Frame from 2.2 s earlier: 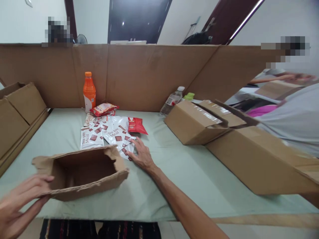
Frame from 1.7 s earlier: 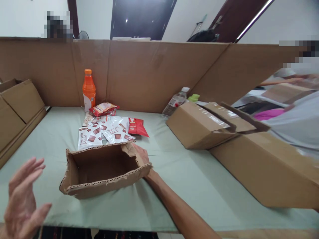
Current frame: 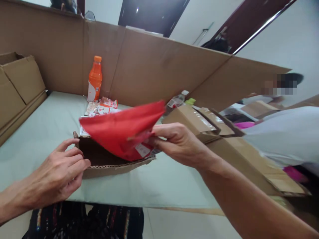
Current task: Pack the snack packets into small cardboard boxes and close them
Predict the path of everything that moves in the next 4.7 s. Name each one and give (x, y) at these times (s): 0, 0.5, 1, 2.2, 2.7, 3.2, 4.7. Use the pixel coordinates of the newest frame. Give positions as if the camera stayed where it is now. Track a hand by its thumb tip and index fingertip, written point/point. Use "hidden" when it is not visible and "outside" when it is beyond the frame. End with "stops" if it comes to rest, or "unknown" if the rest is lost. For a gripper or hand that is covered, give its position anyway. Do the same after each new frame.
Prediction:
small cardboard box with torn flaps: (107, 159) (114, 165) (118, 173) (121, 172) (119, 171) (121, 176) (123, 170)
red snack bag with printed front: (124, 131) (108, 154) (108, 170) (123, 167) stops
white Super Meal packet: (117, 126) (117, 126) (117, 126) (124, 146) (119, 158) (112, 159) (120, 156)
white Super Meal packet: (93, 125) (93, 125) (93, 125) (93, 125) (93, 125) (93, 125) (135, 137)
left hand: (80, 168)/(90, 171) (78, 163)/(80, 173) (88, 181)/(106, 171) (95, 177)/(112, 174) (95, 178)/(107, 179) (89, 187)/(107, 177) (94, 182)/(114, 172)
right hand: (141, 137)/(140, 147) (137, 152)/(132, 159) (118, 165)/(115, 169) (158, 145)/(148, 152) (152, 152)/(138, 160) (121, 163)/(113, 163) (157, 148)/(145, 142)

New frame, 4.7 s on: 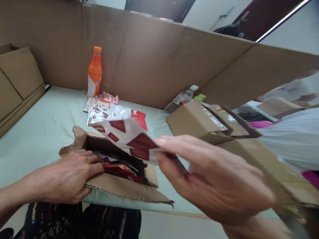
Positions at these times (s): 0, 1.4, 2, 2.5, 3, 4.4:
small cardboard box with torn flaps: (117, 171) (115, 160) (119, 157) (115, 155) (161, 167) (213, 152)
red snack packet: (140, 119) (140, 119) (140, 119) (140, 119) (140, 119) (139, 108)
white Super Meal packet: (127, 138) (115, 152) hidden hidden hidden hidden
left hand: (85, 183)/(108, 173) (64, 164)/(64, 136) (86, 155)/(87, 136) (82, 153)/(94, 142) unknown
right hand: (154, 151)/(139, 145) (147, 149)/(134, 149) (163, 145)/(161, 132) (132, 188)/(128, 153) (181, 196)/(183, 171) (136, 109)/(137, 107)

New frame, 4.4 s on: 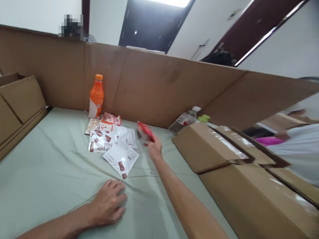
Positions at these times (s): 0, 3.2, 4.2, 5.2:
small cardboard box with notched flaps: (7, 119) (107, 197) (106, 186) (106, 197)
red snack packet: (146, 131) (105, 127) (167, 106) (102, 182)
left hand: (123, 210)/(125, 203) (71, 218)/(67, 170) (73, 220)/(68, 167) (76, 217)/(70, 169)
right hand: (142, 133)/(143, 130) (121, 145)/(121, 142) (156, 130)/(162, 125) (128, 196)/(126, 201)

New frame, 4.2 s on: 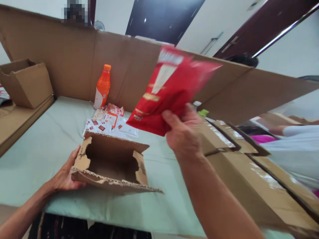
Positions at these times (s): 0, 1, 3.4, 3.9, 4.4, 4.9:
small cardboard box with notched flaps: (111, 163) (110, 172) hidden hidden (117, 187) (114, 182)
red snack packet: (169, 92) (109, 157) (114, 183) stops
white Super Meal packet: hidden hidden (95, 150) (107, 165) (101, 162) (97, 165)
right hand: (159, 113)/(163, 110) (131, 167)/(129, 172) (110, 164)/(107, 164) (125, 175)/(109, 161) (124, 165)/(124, 173) (108, 168)/(105, 168)

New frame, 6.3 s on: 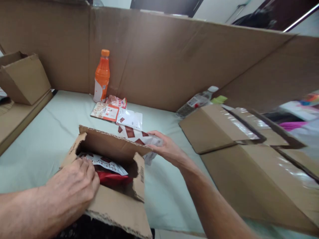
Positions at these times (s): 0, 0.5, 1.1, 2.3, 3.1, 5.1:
small cardboard box with notched flaps: (111, 176) (110, 174) (111, 179) (105, 163) (145, 174) (191, 120)
white Super Meal packet: (139, 138) (244, 112) (95, 157) (106, 158) hidden hidden
left hand: (83, 189)/(93, 174) (79, 190)/(88, 184) (82, 193)/(87, 185) (73, 161)/(76, 140) (117, 173)/(134, 164) (17, 72)/(5, 70)
right hand: (143, 144)/(140, 137) (193, 174)/(213, 153) (115, 167)/(109, 163) (138, 167)/(132, 144) (178, 208)/(168, 182) (101, 194)/(95, 173)

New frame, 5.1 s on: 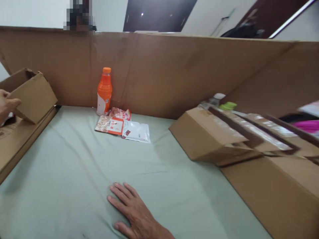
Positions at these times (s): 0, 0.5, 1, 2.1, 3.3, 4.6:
small open cardboard box: (31, 96) (67, 124) (124, 168) (136, 170) (149, 182) (149, 182)
beige and orange snack packet: (110, 125) (110, 125) (110, 125) (109, 127) outside hidden
right hand: (114, 228)/(105, 198) (132, 191)/(137, 162) (161, 204)/(152, 178) (114, 128)/(115, 124) outside unknown

